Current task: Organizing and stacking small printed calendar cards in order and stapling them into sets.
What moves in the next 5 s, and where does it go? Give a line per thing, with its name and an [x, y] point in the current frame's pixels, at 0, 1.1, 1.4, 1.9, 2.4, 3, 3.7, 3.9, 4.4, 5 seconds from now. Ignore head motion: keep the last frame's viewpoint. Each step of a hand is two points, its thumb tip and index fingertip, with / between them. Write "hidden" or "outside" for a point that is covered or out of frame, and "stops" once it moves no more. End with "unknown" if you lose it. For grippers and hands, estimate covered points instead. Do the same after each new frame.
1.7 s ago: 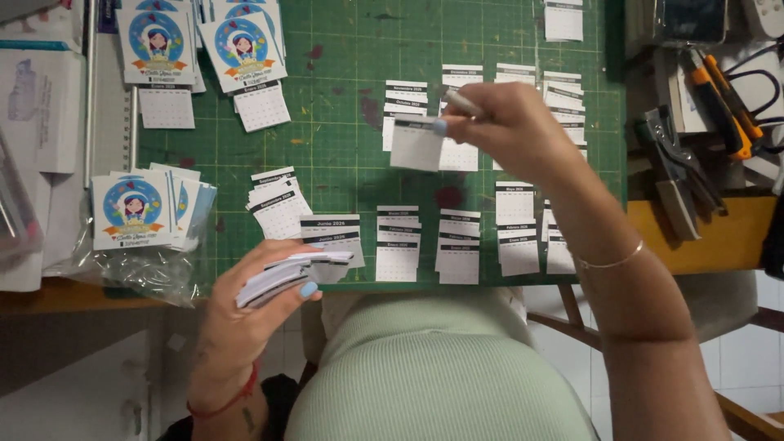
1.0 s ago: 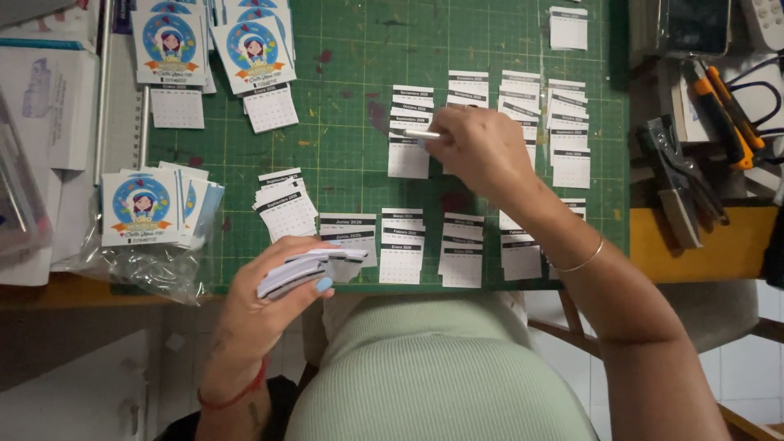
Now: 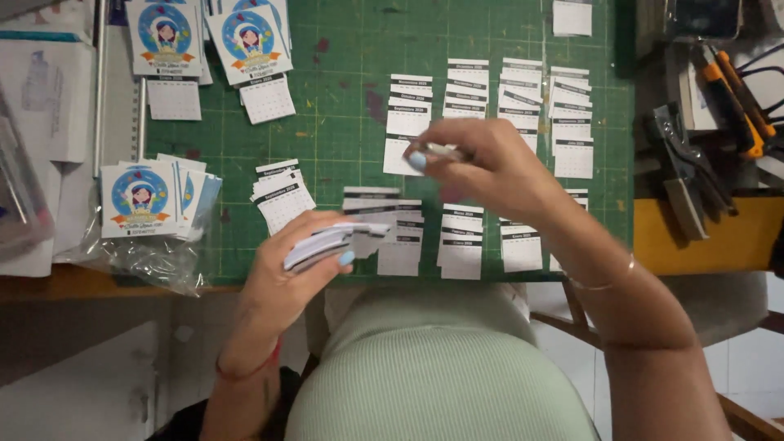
stack of small calendar cards: [331, 244] [355, 227] [371, 226] [426, 232] [412, 229] [415, 228] [419, 231] [424, 240] [506, 246] [503, 241]
slim silver craft knife: [446, 152] [480, 128] [469, 141] [519, 202] [645, 140] [544, 130] [532, 138] [546, 131] [573, 198] [560, 195]
small June calendar card: hidden hidden hidden [528, 220] [676, 160] [567, 159] [564, 159] [586, 152] stops
left hand: [349, 258]/[351, 225] [367, 243]/[369, 206] [384, 242]/[386, 206] [436, 252]/[448, 218] [429, 247]/[431, 214] [431, 246]/[429, 205] [434, 249]/[430, 206] [438, 262]/[436, 222] [501, 260]/[522, 245] [495, 255]/[515, 232]
right hand: [426, 164]/[412, 154] [486, 141]/[486, 140] [483, 149]/[484, 141] [494, 208]/[488, 203] [614, 155]/[617, 168] [546, 143]/[547, 147] [539, 150]/[543, 145] [548, 148]/[560, 130] [586, 211]/[591, 201] [581, 202]/[580, 191]

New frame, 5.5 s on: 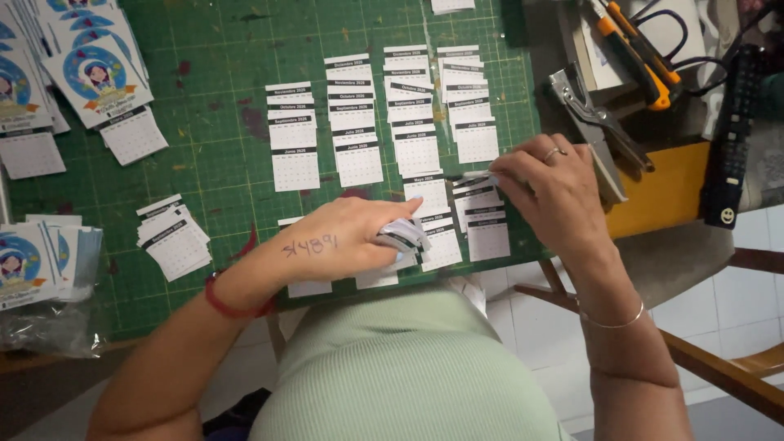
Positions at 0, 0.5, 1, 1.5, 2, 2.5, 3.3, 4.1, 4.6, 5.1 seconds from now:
stack of small calendar cards: [403, 236] [403, 233] [403, 234] [409, 235] [395, 223] [403, 231] [402, 222] [368, 212] [358, 235] [374, 212]
slim silver craft knife: [478, 179] [478, 173] [474, 183] [476, 188] [478, 181] [475, 186] [456, 162] [475, 170] [435, 151] [434, 142]
small June calendar card: [418, 153] [418, 153] [418, 153] [418, 153] [418, 153] [418, 153] [418, 153] [418, 153] [418, 153] [401, 141]
small May calendar card: [426, 196] [426, 195] [427, 195] [427, 193] [430, 189] [426, 190] [410, 168] [418, 175] stops
left hand: [391, 251]/[415, 226] [391, 251]/[419, 216] [395, 249]/[419, 215] [399, 250]/[422, 226] [384, 234]/[420, 195] [390, 242]/[425, 217] [386, 235]/[408, 211] [361, 228]/[388, 207] [345, 251]/[369, 227] [363, 225]/[385, 204]
right hand: [498, 179]/[495, 167] [499, 178]/[497, 167] [492, 185]/[481, 177] [488, 196]/[485, 184] [491, 187]/[488, 177] [484, 198]/[479, 184] [467, 169]/[461, 159] [494, 178]/[503, 166] [468, 153]/[461, 151] [465, 143]/[450, 141]

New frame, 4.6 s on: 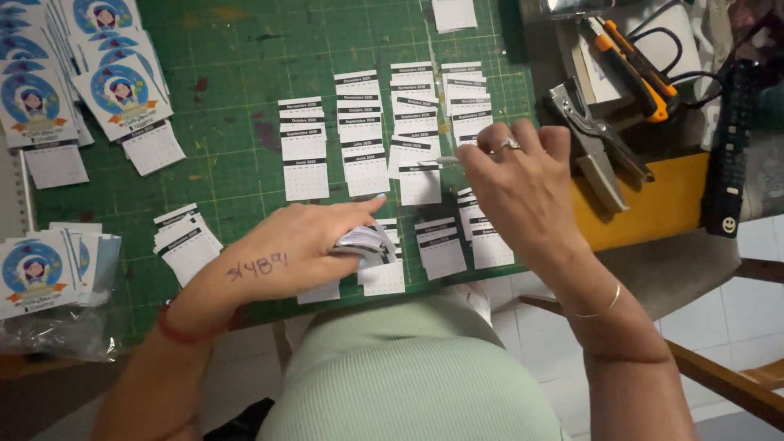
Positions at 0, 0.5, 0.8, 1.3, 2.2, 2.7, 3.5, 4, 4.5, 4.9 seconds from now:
stack of small calendar cards: [368, 243] [382, 220] [384, 218] [393, 225] [390, 224] [393, 220] [392, 181] [423, 266] [438, 274] [446, 267]
slim silver craft knife: [441, 162] [440, 154] [439, 158] [465, 180] [473, 192] [437, 160] [522, 176] [526, 285] [577, 233] [553, 244]
small May calendar card: hidden hidden hidden hidden hidden hidden [429, 194] [463, 269] [501, 237] [485, 236]
left hand: [355, 257]/[377, 235] [372, 233]/[393, 213] [371, 232]/[395, 212] [373, 229]/[399, 205] [370, 235]/[404, 210] [373, 234]/[405, 212] [415, 205]/[424, 165] [443, 292]/[447, 247] [445, 303]/[470, 269] [454, 293]/[476, 259]
right hand: [473, 163]/[466, 161] [470, 154]/[456, 152] [471, 154]/[453, 153] [493, 179]/[482, 179] [502, 199]/[492, 192] [474, 168]/[461, 161] [480, 189]/[476, 166] [473, 275]/[483, 281] [526, 226]/[532, 220] [504, 225]/[497, 236]

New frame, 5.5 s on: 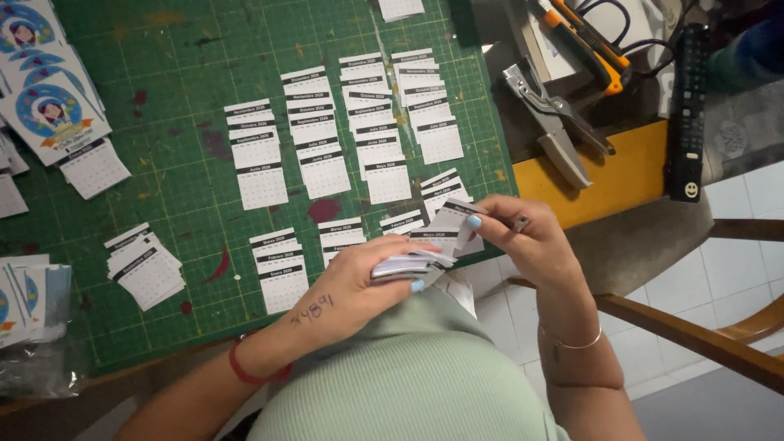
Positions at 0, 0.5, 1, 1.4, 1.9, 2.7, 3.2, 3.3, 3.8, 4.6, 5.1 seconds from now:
stack of small calendar cards: [408, 266] [372, 306] [371, 326] [355, 345] [306, 369] [219, 403] [357, 344] [358, 339] [356, 340] [355, 342] [316, 359]
slim silver craft knife: [517, 224] [555, 214] [597, 202] [568, 208] [521, 207] [450, 212] [399, 185] [397, 184] [374, 196] [342, 207] [340, 199]
small May calendar card: [451, 225] [482, 198] [523, 181] [502, 193] [458, 199] [394, 209] [361, 192] [359, 192] [347, 204] [335, 213] [335, 207]
left hand: [415, 287]/[437, 251] [375, 325]/[406, 286] [373, 340]/[405, 309] [364, 354]/[391, 326] [313, 372]/[341, 347] [217, 406]/[261, 373] [356, 349]/[387, 326] [351, 339]/[382, 323] [353, 342]/[381, 327] [354, 345]/[381, 329] [315, 363]/[355, 336]
right hand: [472, 215]/[455, 221] [516, 202]/[498, 205] [544, 186]/[541, 175] [525, 192]/[525, 180] [488, 194]/[480, 184] [426, 202]/[418, 194] [391, 186]/[378, 173] [393, 188]/[378, 174] [382, 201]/[365, 182] [357, 196]/[340, 185] [360, 189]/[340, 175]

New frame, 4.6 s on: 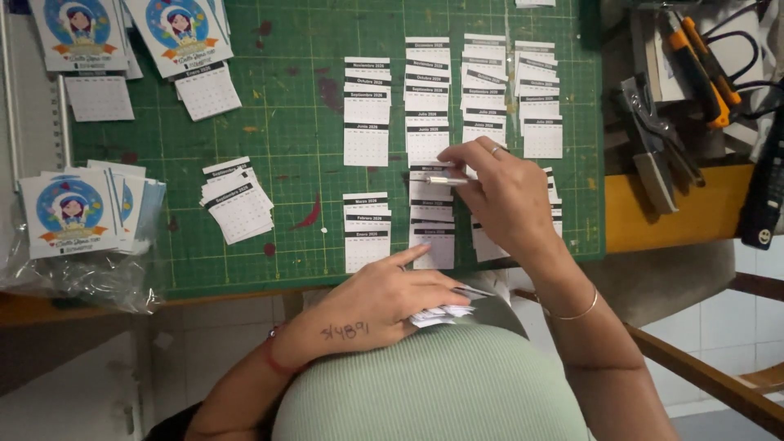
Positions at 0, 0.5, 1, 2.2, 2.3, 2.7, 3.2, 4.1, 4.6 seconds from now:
stack of small calendar cards: [442, 314] [419, 321] [346, 268] [366, 320] [369, 316] [369, 312] [369, 313] [323, 277] [309, 235]
slim silver craft knife: [441, 180] [438, 172] [453, 215] [431, 147] [429, 150] [419, 158] [406, 164] [385, 160] [402, 209]
small May calendar card: hidden hidden [371, 239] [376, 167] [375, 166] [377, 168] [374, 178] [359, 180] [359, 180]
left hand: [443, 316]/[470, 306] [423, 324]/[458, 306] [354, 283]/[378, 250] [373, 329]/[403, 311] [376, 327]/[404, 309] [375, 324]/[402, 309] [372, 322]/[400, 309] [347, 298]/[363, 261] [341, 252]/[328, 193]
right hand: [458, 173]/[446, 157] [460, 166]/[447, 147] [424, 213]/[406, 202] [414, 159]/[411, 158] [412, 161]/[410, 158] [421, 165]/[417, 158] [418, 171]/[415, 157] [409, 161]/[406, 140] [367, 210]/[345, 209]

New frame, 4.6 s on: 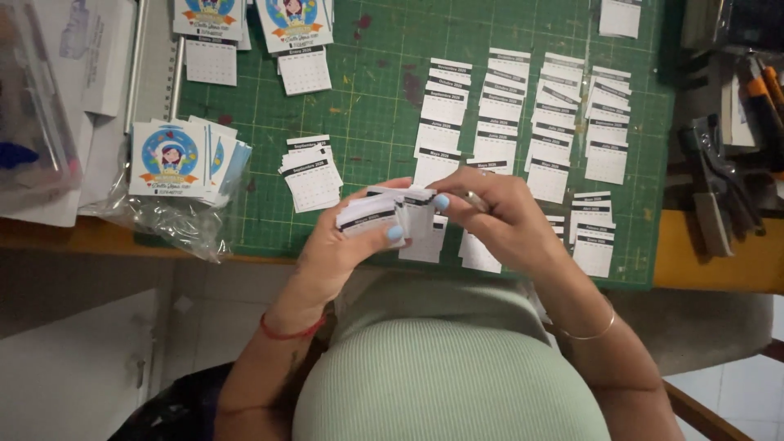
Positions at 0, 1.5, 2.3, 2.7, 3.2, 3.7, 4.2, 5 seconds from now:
stack of small calendar cards: [377, 213] [221, 201] [265, 192] [274, 199] [268, 194] [264, 189] [261, 187] [199, 193]
slim silver craft knife: [474, 201] [399, 150] [297, 184] [309, 151] [302, 168] [331, 143] stops
small calendar card: [418, 216] [370, 170] hidden hidden hidden hidden hidden hidden
left hand: [405, 233]/[400, 177] [250, 212]/[229, 168] [303, 207]/[266, 157] [304, 209]/[279, 156] [298, 205]/[272, 152] [292, 201]/[272, 149] [289, 201]/[268, 150] [220, 200]/[192, 149]
right hand: [441, 197]/[418, 193] [388, 167]/[383, 150] [284, 202]/[271, 147] [302, 170]/[288, 143] [306, 180]/[288, 157] [320, 153]/[307, 154] [314, 154]/[303, 148] [318, 160]/[327, 122]

